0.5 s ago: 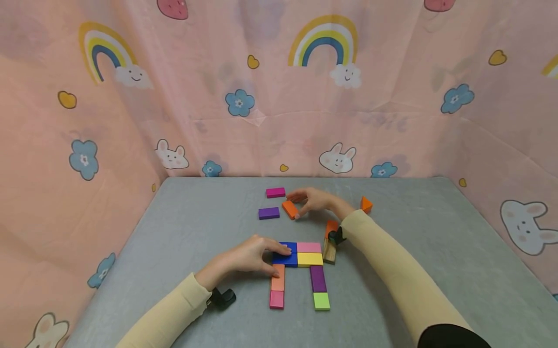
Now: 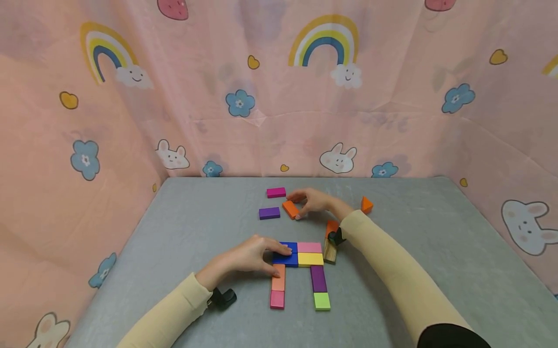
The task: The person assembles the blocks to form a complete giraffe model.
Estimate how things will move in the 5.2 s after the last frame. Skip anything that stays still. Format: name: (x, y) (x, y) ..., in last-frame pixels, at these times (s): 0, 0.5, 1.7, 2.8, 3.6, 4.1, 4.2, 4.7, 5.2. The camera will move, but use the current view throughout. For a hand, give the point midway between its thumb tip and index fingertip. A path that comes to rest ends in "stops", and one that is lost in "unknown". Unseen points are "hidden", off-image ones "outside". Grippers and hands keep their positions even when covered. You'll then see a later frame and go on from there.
orange rectangular block: (291, 210) (309, 202) (335, 212) stops
right hand: (298, 207) (316, 201) (341, 210) (346, 210) (346, 209) (313, 193) (303, 195) (284, 208) (284, 211)

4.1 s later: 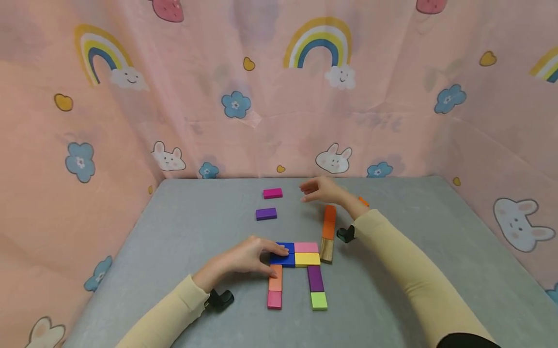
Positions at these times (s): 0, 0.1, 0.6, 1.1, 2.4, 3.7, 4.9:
purple rectangular block: (266, 214) (266, 214) (266, 213) (268, 214) (279, 217) (305, 198) (331, 197)
right hand: (309, 193) (300, 195) (280, 208) (281, 212) (292, 212) (312, 196) (339, 194)

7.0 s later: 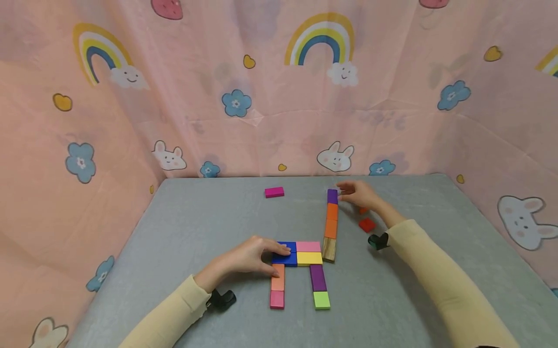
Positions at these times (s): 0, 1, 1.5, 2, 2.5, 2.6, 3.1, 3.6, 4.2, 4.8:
small red block: (367, 224) (367, 224) (366, 225) (366, 225) (357, 219) (354, 215) (343, 192) (337, 183) stops
right hand: (345, 191) (374, 216) (373, 222) (373, 223) (365, 218) (362, 214) (351, 193) (345, 183) stops

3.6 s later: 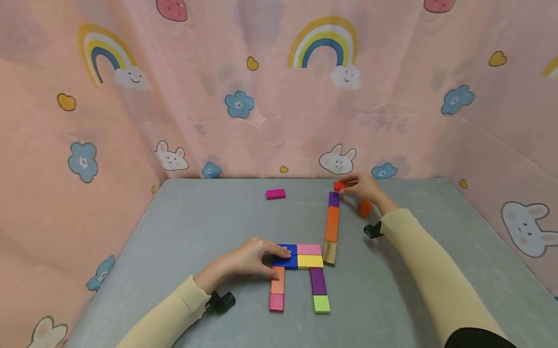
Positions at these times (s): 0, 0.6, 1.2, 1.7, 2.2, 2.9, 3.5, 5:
right hand: (347, 185) (346, 187) (347, 189) (346, 189) (347, 188) (370, 193) (368, 204) (372, 200)

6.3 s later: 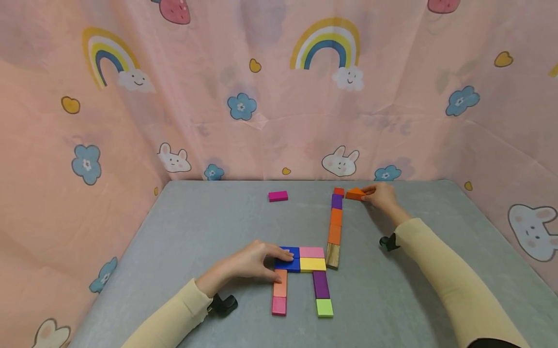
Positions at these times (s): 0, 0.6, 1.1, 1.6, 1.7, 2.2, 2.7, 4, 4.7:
left hand: (296, 268) (296, 268) (296, 268) (296, 268) (296, 268) (296, 268) (296, 268) (286, 195) (282, 195)
right hand: (369, 193) (367, 193) (367, 193) (370, 187) (367, 189) (344, 222) (341, 234) stops

